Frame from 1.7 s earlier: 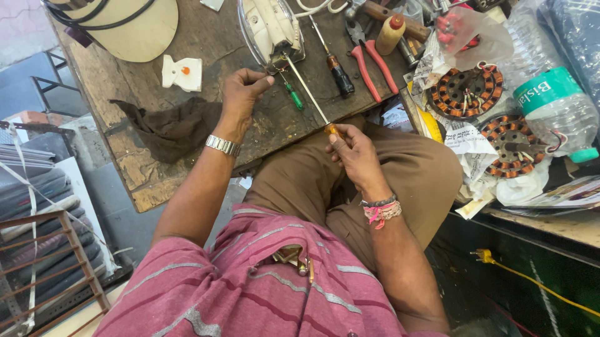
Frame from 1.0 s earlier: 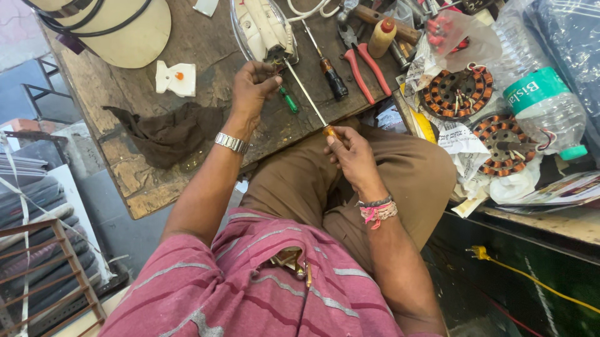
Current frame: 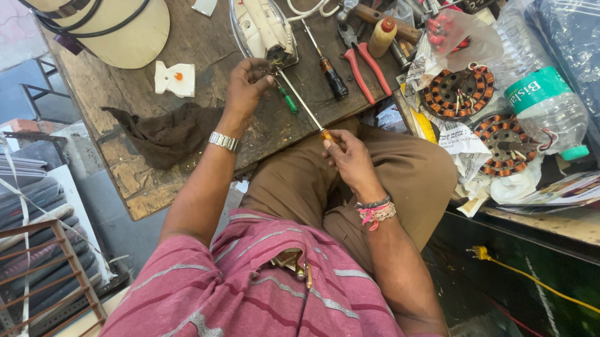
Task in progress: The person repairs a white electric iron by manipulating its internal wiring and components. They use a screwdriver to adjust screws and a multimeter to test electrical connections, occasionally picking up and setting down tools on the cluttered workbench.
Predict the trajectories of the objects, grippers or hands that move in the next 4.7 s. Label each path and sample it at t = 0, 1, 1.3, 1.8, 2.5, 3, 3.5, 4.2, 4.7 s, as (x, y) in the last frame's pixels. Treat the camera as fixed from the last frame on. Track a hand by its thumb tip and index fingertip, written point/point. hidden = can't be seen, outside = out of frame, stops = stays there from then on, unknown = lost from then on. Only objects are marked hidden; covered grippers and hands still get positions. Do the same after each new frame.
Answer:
left hand: (272, 79)/(267, 65) (267, 76)/(264, 66) (270, 77)/(268, 67) (272, 77)/(271, 68) (274, 72)/(266, 62) (272, 72)/(270, 67) (277, 68)/(276, 60) stops
right hand: (326, 142)/(324, 135) (324, 142)/(323, 135) (325, 141)/(324, 134) (326, 141)/(324, 133) (313, 133)/(313, 126) (317, 136)/(316, 129) (316, 135)/(316, 127) (315, 132)/(316, 125) (315, 129)/(320, 121)

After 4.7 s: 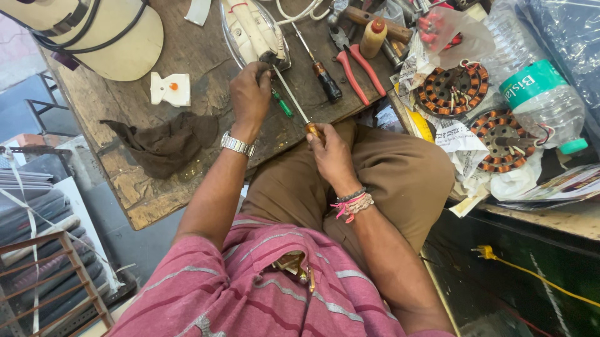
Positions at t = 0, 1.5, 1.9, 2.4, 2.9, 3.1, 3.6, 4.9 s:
orange-handled screwdriver: (301, 111) (283, 58) (283, 55) (287, 68) (284, 110) stops
small green tester screwdriver: (282, 104) (282, 104) (278, 110) (263, 129) stops
left hand: (267, 71)/(266, 66) (255, 98)/(252, 89) (251, 95)/(250, 90) (250, 104)/(248, 99) (260, 101)/(259, 95) (263, 102)/(263, 96) (265, 103)/(266, 98) (267, 103)/(268, 90)
right hand: (309, 134)/(314, 126) (289, 99)/(289, 100) (284, 99)/(283, 100) (284, 103)/(283, 103) (279, 94)/(278, 89) stops

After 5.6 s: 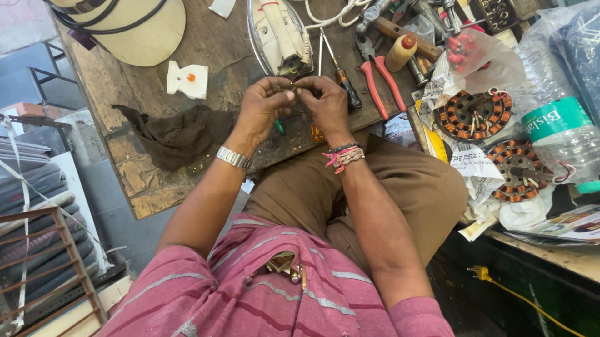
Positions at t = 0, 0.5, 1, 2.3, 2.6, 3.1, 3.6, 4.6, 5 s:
left hand: (289, 95)/(288, 87) (291, 96)/(286, 92) (285, 82)/(278, 82) (270, 93)/(271, 95) (277, 95)/(280, 93) (279, 95)/(284, 93) (287, 96)/(285, 92) (280, 86)/(277, 81) (284, 84)/(280, 78)
right hand: (301, 90)/(300, 83) (300, 91)/(299, 83) (318, 95)/(319, 85) (287, 97)/(282, 88) (290, 93)/(290, 86) (290, 96)/(289, 89) (290, 96)/(292, 92) (317, 81)/(307, 63) (319, 81)/(310, 71)

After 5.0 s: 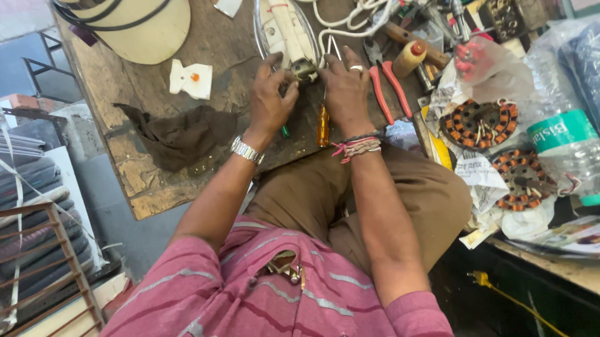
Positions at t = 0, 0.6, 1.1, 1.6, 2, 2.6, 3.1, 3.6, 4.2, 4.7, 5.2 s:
orange-handled screwdriver: (323, 110) (327, 107) (371, 147) (387, 154) (389, 156) (395, 147) (394, 139) (385, 137) (388, 139) (346, 107) (342, 119)
left hand: (295, 86)/(290, 80) (301, 78)/(298, 70) (298, 72)/(295, 64) (292, 77)/(294, 77) (297, 71)/(300, 69) (304, 64)/(303, 69) (303, 66)/(298, 68) (304, 65)/(298, 61) (303, 66)/(297, 63) (301, 78)/(296, 73) (310, 116)/(308, 111)
right hand: (329, 83)/(320, 73) (315, 127)/(333, 104) (356, 146)/(373, 132) (352, 151)/(368, 137) (352, 150)/(366, 136) (352, 148)/(367, 133) (352, 146)/(366, 132) (351, 146)/(364, 132) (363, 149)/(377, 135) (338, 130)/(339, 114) (319, 123)/(321, 114)

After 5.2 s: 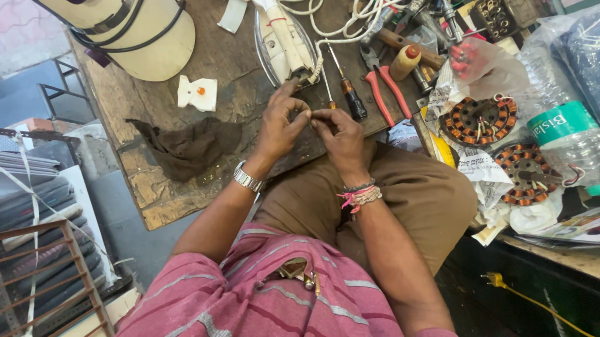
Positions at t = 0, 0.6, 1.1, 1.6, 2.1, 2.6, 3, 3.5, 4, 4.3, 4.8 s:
left hand: (307, 114)/(304, 109) (297, 88)/(295, 85) (298, 92)/(298, 88) (295, 83)/(288, 66) (297, 75)/(279, 36) (295, 74)/(287, 48) stops
right hand: (315, 119)/(317, 110) (303, 92)/(303, 87) (306, 90)/(307, 85) (309, 80)/(311, 73) (306, 76)/(306, 69) (307, 76)/(306, 68) (308, 75)/(308, 68) (304, 72)/(308, 69) stops

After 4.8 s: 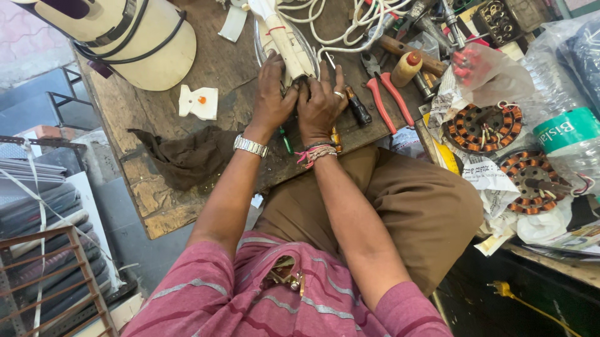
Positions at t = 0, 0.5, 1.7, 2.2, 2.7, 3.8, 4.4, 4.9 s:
orange-handled screwdriver: (336, 137) (336, 137) (336, 137) (336, 137) (336, 137) (332, 111) (325, 148) (323, 145)
right hand: (302, 85)/(307, 83) (307, 84)/(309, 77) (305, 87)/(306, 79) (301, 87)/(303, 81) (303, 87)/(306, 82) (333, 127)/(344, 105) (323, 164)/(333, 147) (326, 163)/(333, 148)

